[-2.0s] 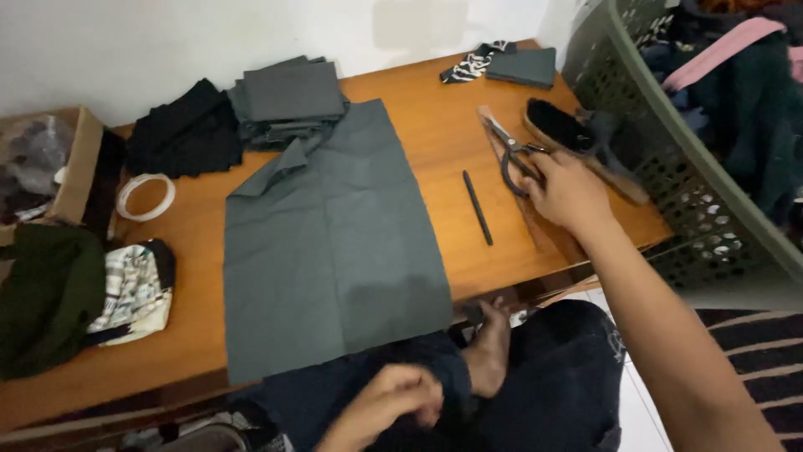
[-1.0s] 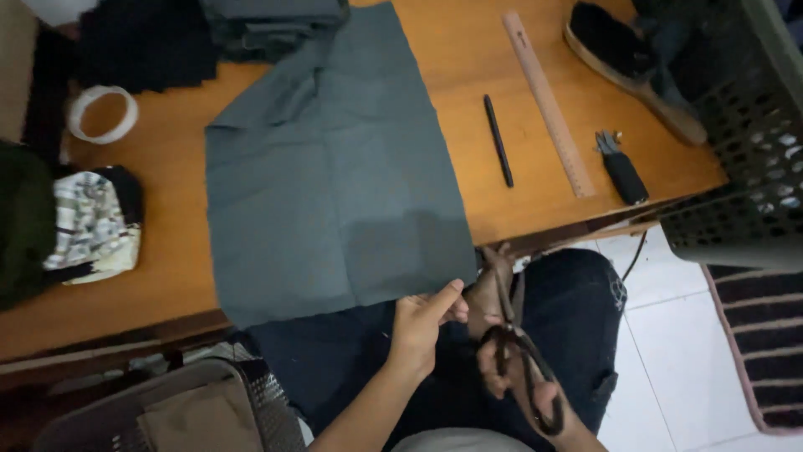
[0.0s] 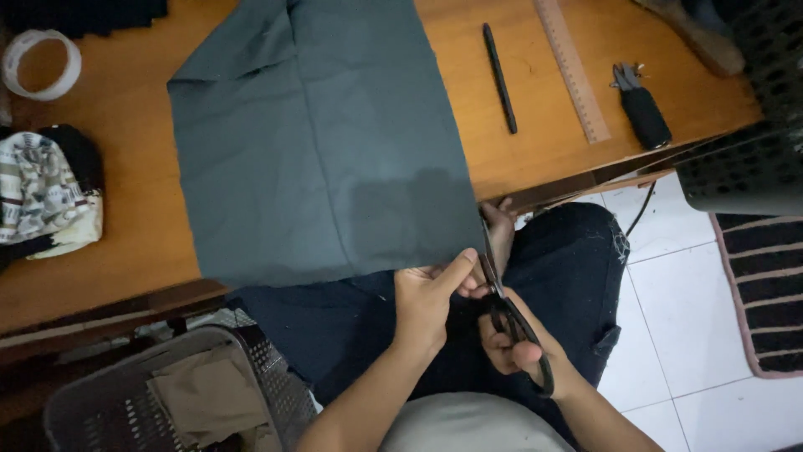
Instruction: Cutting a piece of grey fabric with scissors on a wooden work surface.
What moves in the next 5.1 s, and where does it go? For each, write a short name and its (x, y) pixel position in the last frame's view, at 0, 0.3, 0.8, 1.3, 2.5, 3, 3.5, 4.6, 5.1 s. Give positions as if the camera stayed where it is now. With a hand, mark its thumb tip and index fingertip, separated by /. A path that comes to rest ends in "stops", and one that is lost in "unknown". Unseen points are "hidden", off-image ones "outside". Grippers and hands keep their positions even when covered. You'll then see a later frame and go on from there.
black-handled scissors: (501, 299) (501, 299) (503, 303) (506, 307) stops
large piece of grey fabric: (321, 144) (322, 145) (324, 149) (327, 149) (332, 154) (336, 159) (333, 160) (333, 166) (335, 167)
left hand: (473, 253)/(470, 277) (474, 257)/(469, 281) (477, 260)/(479, 288) (481, 260)/(484, 290) (483, 269)/(487, 295) (489, 275)/(491, 295) (487, 278)/(488, 295) (484, 275)/(489, 300) (486, 277)/(491, 301)

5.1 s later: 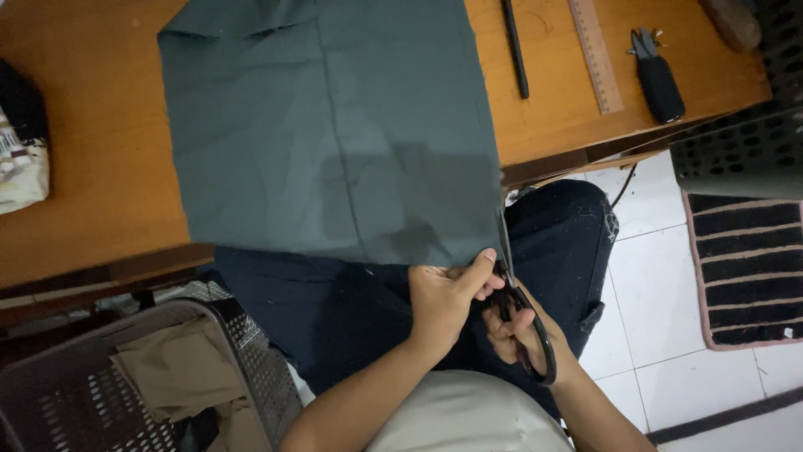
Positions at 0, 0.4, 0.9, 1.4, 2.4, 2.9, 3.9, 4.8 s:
left hand: (493, 251)/(496, 277) (493, 253)/(495, 276) (493, 254)/(495, 275) (496, 254)/(495, 280) (495, 258)/(494, 278) (496, 262)/(492, 277) (496, 263)/(495, 279) (498, 268)/(498, 291)
right hand: (525, 313)/(476, 284) (523, 312)/(473, 288) (521, 316)/(476, 292) (526, 309)/(478, 301) (522, 307)/(481, 303) (526, 305)/(483, 310) (518, 300)/(484, 307) (529, 300)/(485, 315)

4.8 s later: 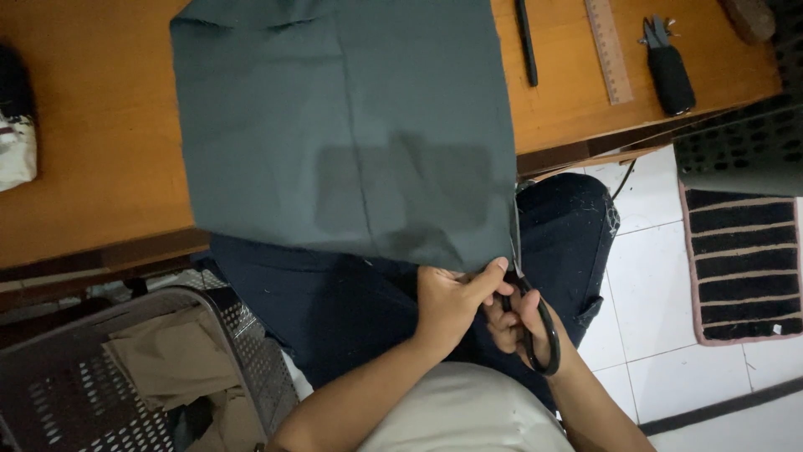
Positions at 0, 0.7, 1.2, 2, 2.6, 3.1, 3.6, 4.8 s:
large piece of grey fabric: (350, 116) (351, 117) (352, 118) (353, 119) (356, 120) (357, 120) (356, 120) (363, 126)
left hand: (503, 260)/(503, 283) (503, 262)/(504, 278) (502, 266)/(502, 277) (494, 261)/(482, 239) (495, 272)/(482, 245) stops
right hand: (533, 293)/(487, 307) (529, 289)/(489, 307) (523, 288)/(492, 300) (534, 283)/(500, 323) (536, 280)/(502, 322) (529, 276)/(505, 321) (525, 277)/(503, 320) (537, 267)/(501, 311)

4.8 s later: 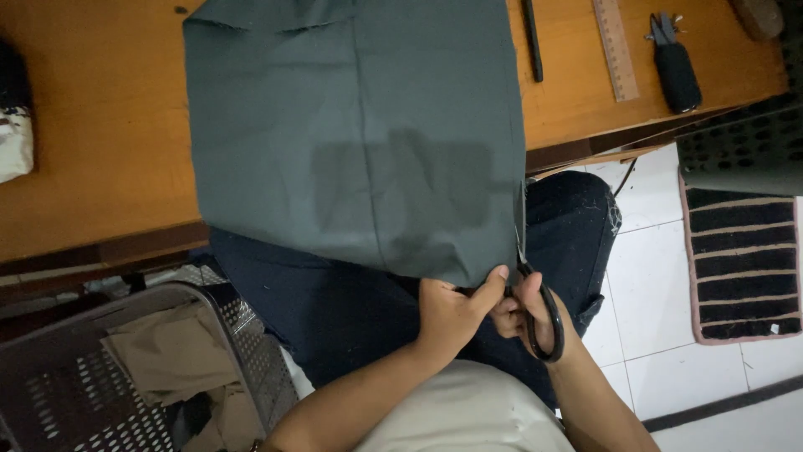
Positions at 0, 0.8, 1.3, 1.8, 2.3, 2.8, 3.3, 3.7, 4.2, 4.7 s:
black-handled scissors: (523, 264) (520, 260) (519, 261) (524, 259) (524, 255) (523, 254) (526, 251) stops
large piece of grey fabric: (364, 122) (363, 121) (364, 124) (367, 127) (366, 128) (367, 127) (371, 132) stops
left hand: (501, 275)/(483, 242) (501, 278)/(485, 246) (500, 282)/(484, 252) (504, 287)/(488, 258) (504, 287)/(495, 265) (499, 287)/(487, 259) (505, 287)/(484, 313) (508, 290)/(483, 315) (505, 290)/(484, 316) (506, 293)/(493, 308)
right hand: (539, 266)/(502, 309) (529, 266)/(509, 311) (527, 272)/(506, 313) (539, 261)/(511, 309) (536, 261)/(517, 310) (531, 260)/(517, 312) (540, 264)/(515, 297) (540, 259)/(530, 303) (538, 256)/(521, 293) (545, 263)/(497, 280)

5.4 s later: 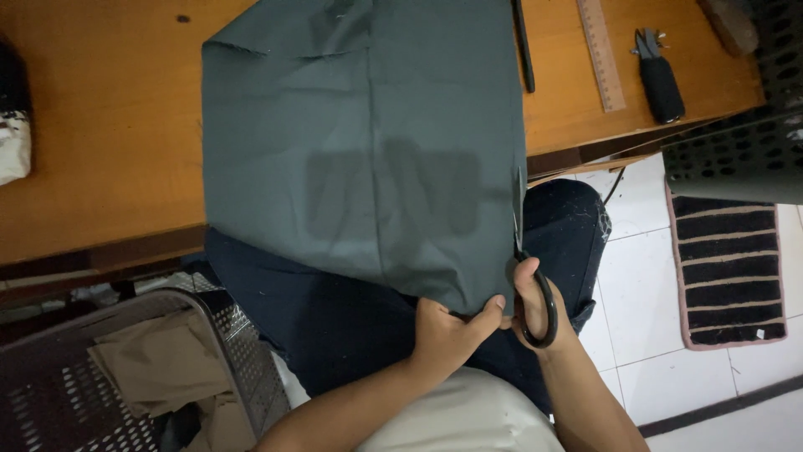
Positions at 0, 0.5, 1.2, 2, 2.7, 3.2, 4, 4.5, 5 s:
black-handled scissors: (519, 251) (519, 249) (524, 246) (523, 245) (524, 244) (525, 242) (530, 239) stops
large piece of grey fabric: (373, 142) (373, 143) (377, 145) (377, 148) (379, 149) (381, 152) stops
left hand: (500, 298)/(488, 310) (500, 300)/(491, 311) (502, 302)/(486, 318) (502, 305)/(494, 298) (503, 311)/(492, 315) (505, 313)/(495, 294) (509, 317)/(487, 333) (510, 320)/(499, 320) (511, 323)/(498, 321)
right hand: (531, 256)/(507, 289) (528, 255)/(511, 296) (540, 253)/(480, 237) (536, 249)/(490, 252) (538, 255)/(481, 243) (535, 243)/(491, 252) (548, 244)/(476, 227) (543, 235)/(484, 229) (549, 236)/(478, 221)

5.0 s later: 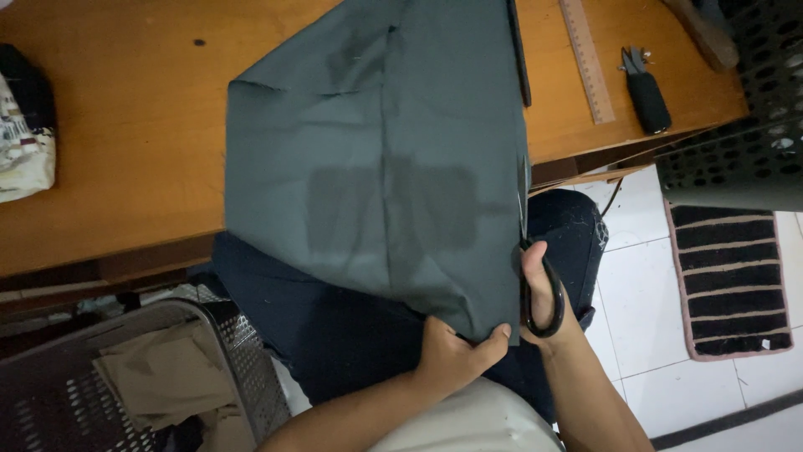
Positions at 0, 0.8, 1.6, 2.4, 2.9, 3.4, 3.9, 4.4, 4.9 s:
black-handled scissors: (524, 240) (526, 237) (527, 233) (532, 227) stops
left hand: (508, 327)/(496, 325) (508, 331)/(473, 351) (509, 334)/(496, 332) (511, 341)/(496, 335) (511, 345)/(498, 335) (511, 347)/(499, 339) (510, 349)/(498, 340) (513, 353)/(500, 327) (511, 353)/(496, 332)
right hand: (541, 242)/(475, 230) (541, 237)/(482, 243) (540, 232)/(499, 269) (557, 226)/(489, 271) (554, 227)/(467, 229) (556, 223)/(489, 264) (551, 223)/(503, 261) (551, 222)/(485, 248) (545, 219)/(484, 235)

